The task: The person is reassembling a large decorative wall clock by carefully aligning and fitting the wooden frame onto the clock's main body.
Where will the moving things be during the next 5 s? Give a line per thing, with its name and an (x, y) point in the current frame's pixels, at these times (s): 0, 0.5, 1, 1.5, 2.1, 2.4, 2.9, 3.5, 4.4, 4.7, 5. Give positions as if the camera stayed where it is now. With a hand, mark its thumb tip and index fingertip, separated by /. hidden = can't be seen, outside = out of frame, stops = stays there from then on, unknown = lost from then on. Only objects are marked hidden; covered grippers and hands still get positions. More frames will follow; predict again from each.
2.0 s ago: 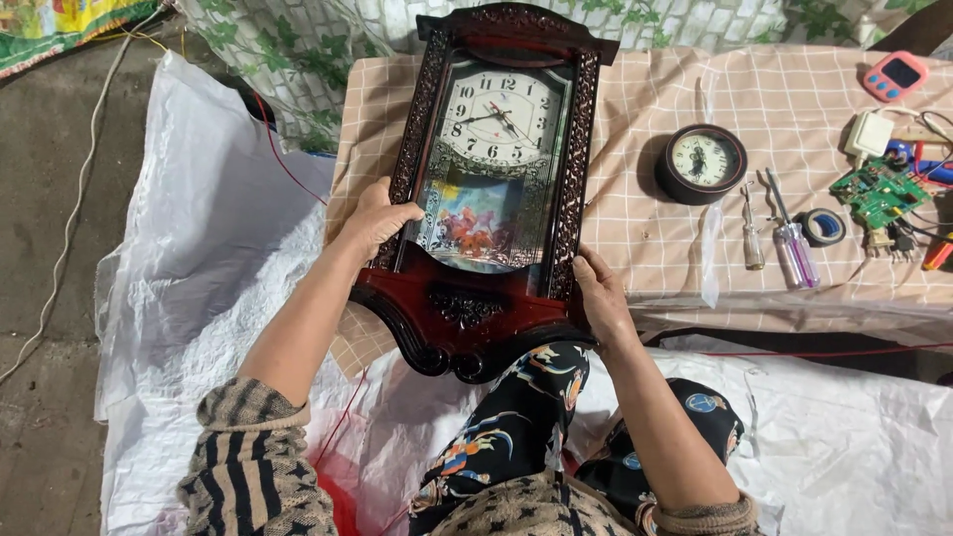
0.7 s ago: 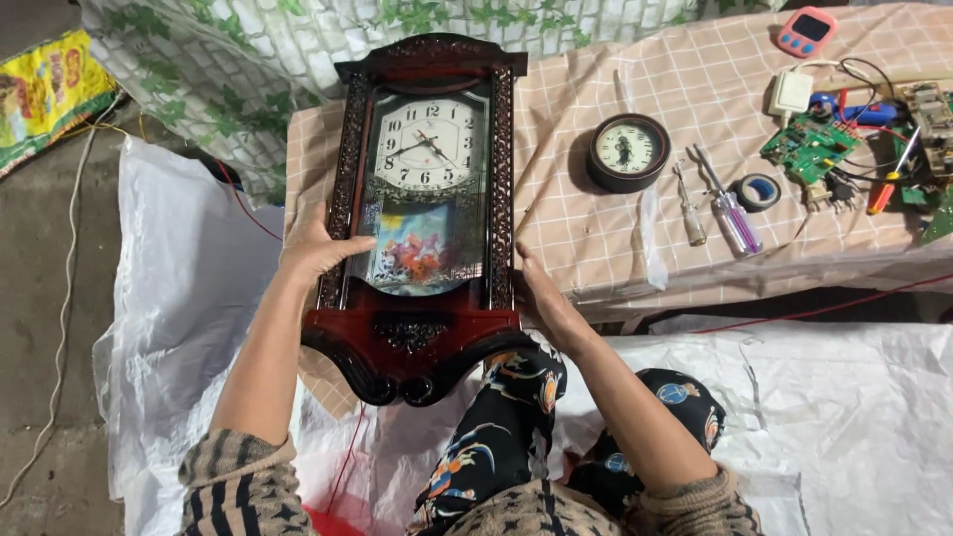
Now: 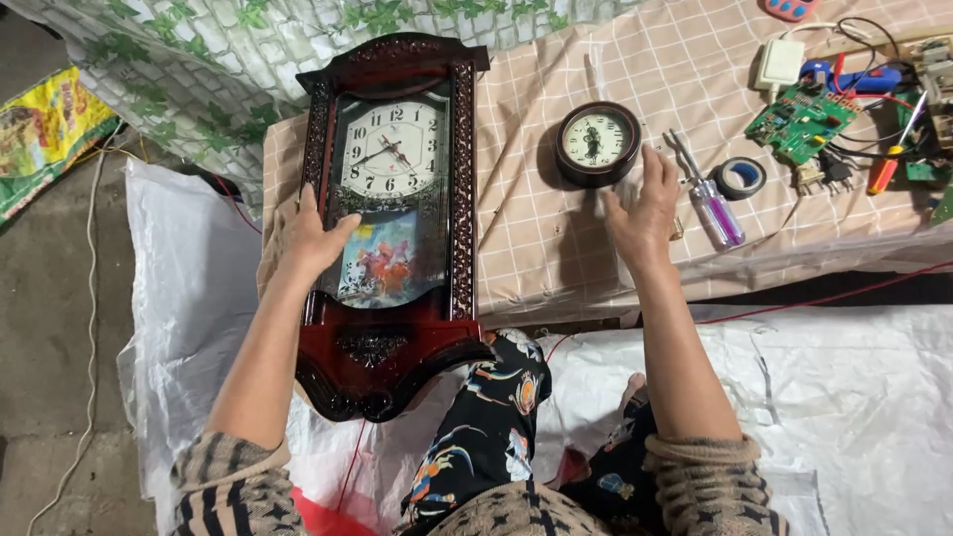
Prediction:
small round brown clock: (597, 143) (597, 143) (597, 143) (597, 143) (600, 143) (594, 141) (615, 158) (572, 167) (577, 226) stops
clear plastic strip: (618, 238) (618, 238) (618, 238) (618, 238) (618, 238) (618, 238) (618, 238) (606, 207) hidden hidden hidden
left hand: (354, 211)/(306, 184) (331, 202)/(285, 193) (317, 204)/(299, 207) (319, 200)/(279, 195) (629, 177)/(590, 96) (620, 172)/(579, 107) (629, 193)/(596, 121) (611, 163)/(541, 128) (479, 218)/(433, 147) (302, 239)/(272, 234) (334, 238)/(318, 251)
right hand: (609, 193)/(646, 145) (481, 224)/(484, 211) (441, 230)/(467, 196) (448, 238)/(472, 203) (657, 195)/(664, 171) (631, 194)/(651, 168) (650, 178)/(645, 171) (593, 235)/(612, 220) (722, 358)/(726, 333) (459, 267)/(481, 255) (447, 250)/(486, 256)

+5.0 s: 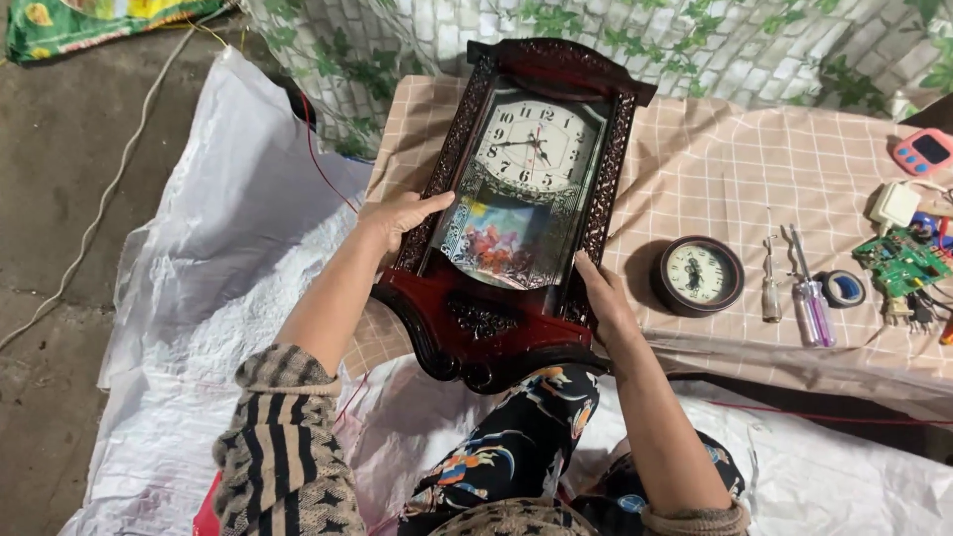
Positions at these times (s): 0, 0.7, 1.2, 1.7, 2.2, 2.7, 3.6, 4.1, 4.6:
dark red carved wooden clock frame: (514, 211) (517, 215) (519, 218) (529, 218) (532, 218) (530, 223) (539, 228) (537, 226) (534, 221)
rectangular glass-front clock body: (518, 188) (518, 191) (522, 193) (531, 194) (535, 196) (533, 201) stops
left hand: (456, 195)/(415, 200) (450, 202)/(418, 202) (447, 204)/(416, 204) (441, 196)/(442, 208) (392, 167)/(380, 169) (376, 155)/(361, 148) (409, 117)/(408, 107) (412, 108)/(413, 89) (431, 90)/(437, 88)
right hand: (571, 249)/(586, 268) (588, 245)/(581, 256) (576, 259)/(573, 264) (583, 273)/(591, 272) (581, 267)/(589, 268) (584, 272)/(591, 269) (604, 283)/(599, 283) stops

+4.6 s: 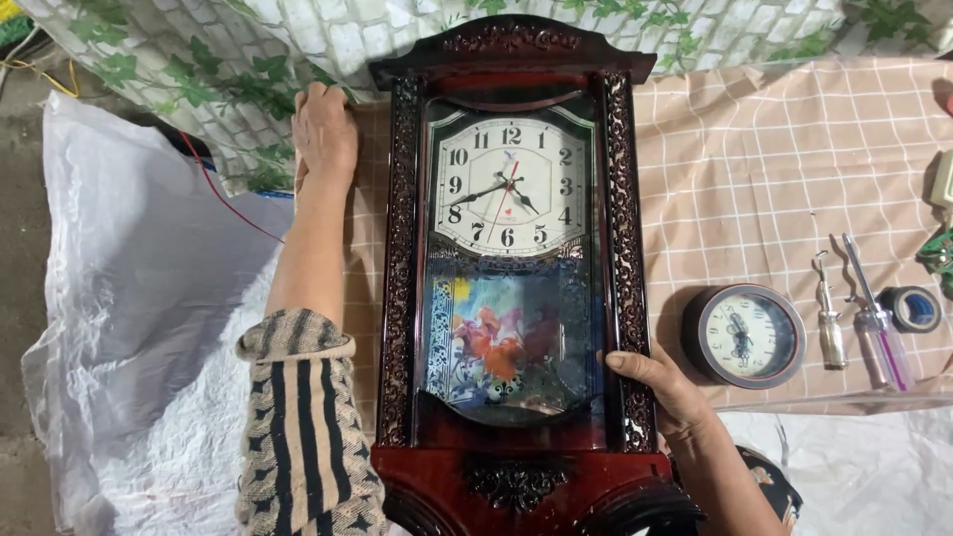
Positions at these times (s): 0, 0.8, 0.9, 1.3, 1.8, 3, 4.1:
dark red carved wooden clock frame: (512, 275) (508, 299) (509, 298) (504, 296) (508, 299) (504, 309) (502, 304)
rectangular glass-front clock body: (509, 253) (505, 265) (508, 266) (501, 266) (501, 273) stops
left hand: (337, 114)/(343, 110) (423, 344)/(371, 294) (420, 343)/(369, 293) (416, 341)/(366, 287) (443, 374)/(376, 304) (420, 380)/(362, 304) (425, 394)/(355, 317)
right hand: (618, 366)/(606, 343) (650, 319)/(636, 296) (649, 318)/(635, 296) (632, 313)/(631, 293) (636, 326)/(627, 310) (638, 344)/(633, 327) (621, 366)/(627, 337)

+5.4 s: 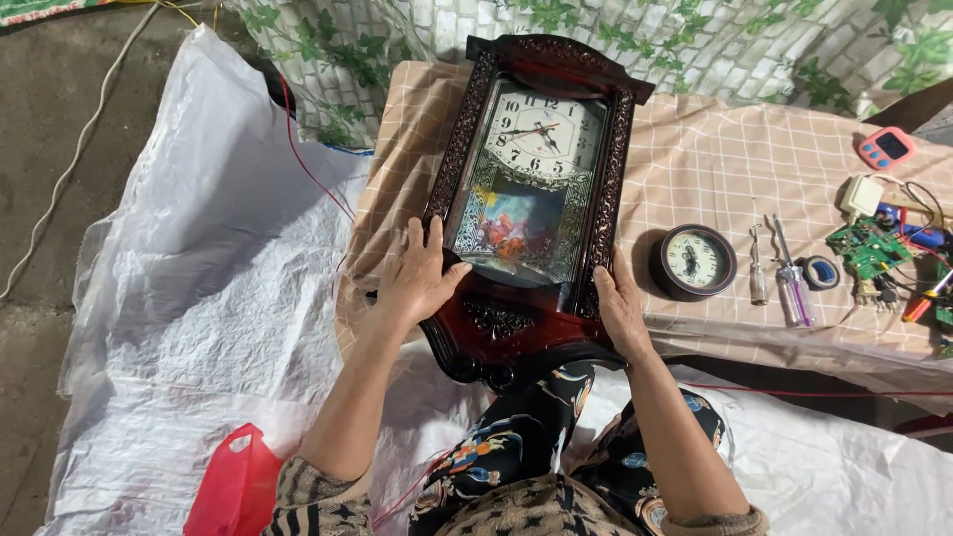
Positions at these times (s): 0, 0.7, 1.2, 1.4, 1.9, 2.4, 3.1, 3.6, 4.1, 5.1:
left hand: (465, 263)/(432, 219) (458, 250)/(431, 208) (473, 207)/(448, 183) (471, 210)/(437, 176) (469, 207)/(430, 174) (462, 209)/(429, 170) (446, 213)/(397, 186) (399, 232)/(368, 220) (392, 269)/(355, 270) (383, 273)/(389, 269)
right hand: (594, 262)/(611, 236) (598, 262)/(613, 235) (595, 261)/(613, 230) (597, 261)/(616, 229) (606, 262)/(618, 234) (608, 265)/(620, 234) (624, 301)/(598, 281) (611, 310)/(593, 290) (598, 317)/(598, 298) (603, 319)/(598, 305)

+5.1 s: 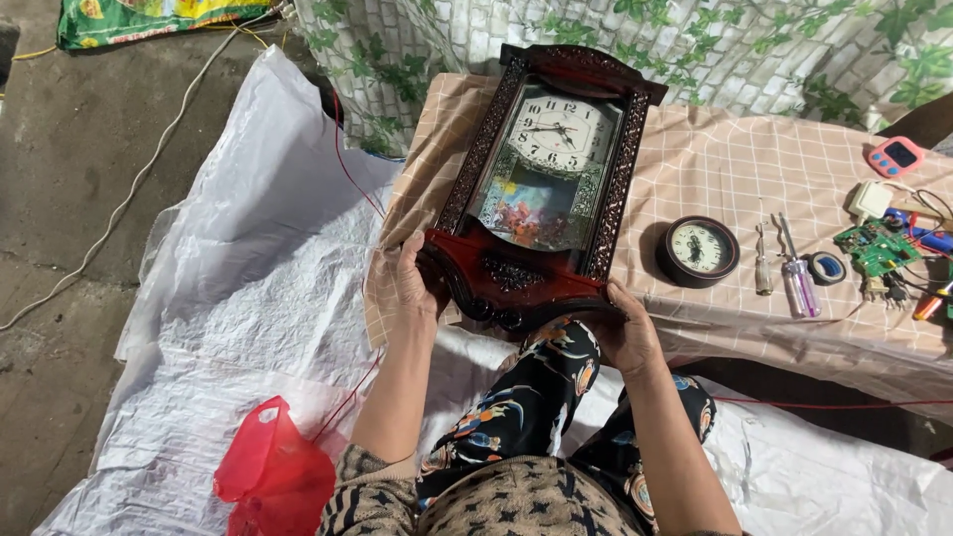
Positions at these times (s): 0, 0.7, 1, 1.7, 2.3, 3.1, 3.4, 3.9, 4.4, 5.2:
dark red carved wooden clock frame: (541, 186) (543, 183) (543, 185) (539, 182) (547, 187) (528, 182) (522, 179) (613, 121) (582, 168) (323, 191)
left hand: (419, 226)/(425, 227) (425, 225)/(433, 227) (437, 229)/(443, 233) (440, 240)/(440, 238) (494, 274)/(463, 272) (422, 272)/(445, 260) (431, 262)/(450, 248) (472, 265)/(438, 245) (489, 162)/(468, 142) (530, 184)/(521, 172)
right hand: (613, 286)/(609, 276) (616, 283)/(611, 274) (613, 282)/(607, 272) (608, 287)/(604, 272) (606, 296)/(608, 272) (612, 273)/(613, 263) (620, 277)/(620, 262) (651, 319)/(666, 270) (648, 443)/(678, 352) (569, 340)/(584, 296)

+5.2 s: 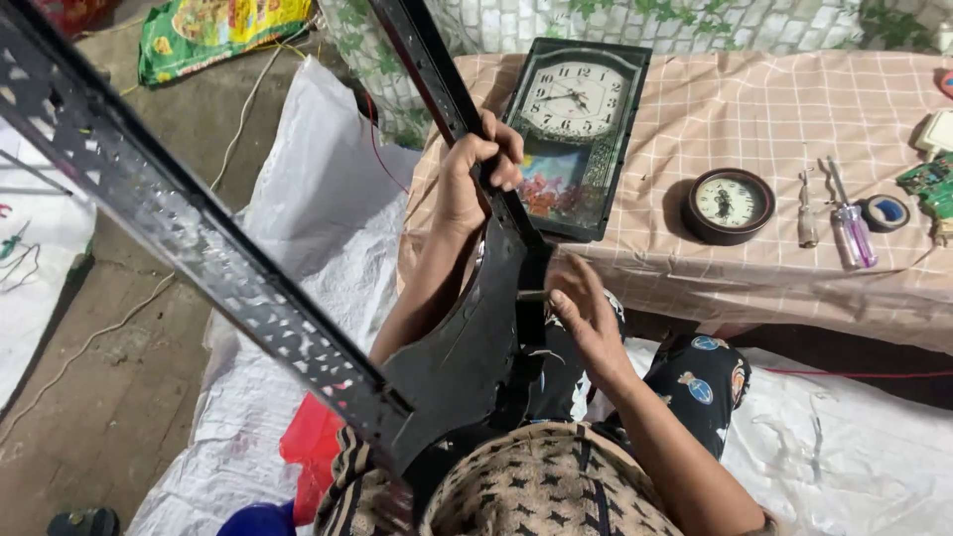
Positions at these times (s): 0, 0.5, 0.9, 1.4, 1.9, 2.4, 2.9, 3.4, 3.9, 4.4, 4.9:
dark red carved wooden clock frame: (298, 164) (300, 154) (396, 188) (438, 179) (452, 168) (440, 173) (417, 180) (414, 184) (428, 147) (494, 52) (634, 229)
left hand: (493, 143)/(484, 132) (503, 159)/(502, 146) (437, 181)/(467, 138) (321, 155)/(327, 146) (350, 162)/(361, 160) (344, 166)/(352, 158) (323, 173)/(332, 161) (328, 165)/(334, 152) (343, 136)/(342, 100) (451, 22)/outside (702, 325)/(659, 319)
right hand: (547, 294)/(568, 254) (530, 294)/(550, 264) (578, 304)/(575, 283) (595, 313)/(597, 282) (597, 315)/(602, 292) (584, 315)/(597, 321) (606, 301)/(603, 291) (581, 311)/(576, 308) (556, 313)/(545, 299) outside (862, 210)/(803, 199)

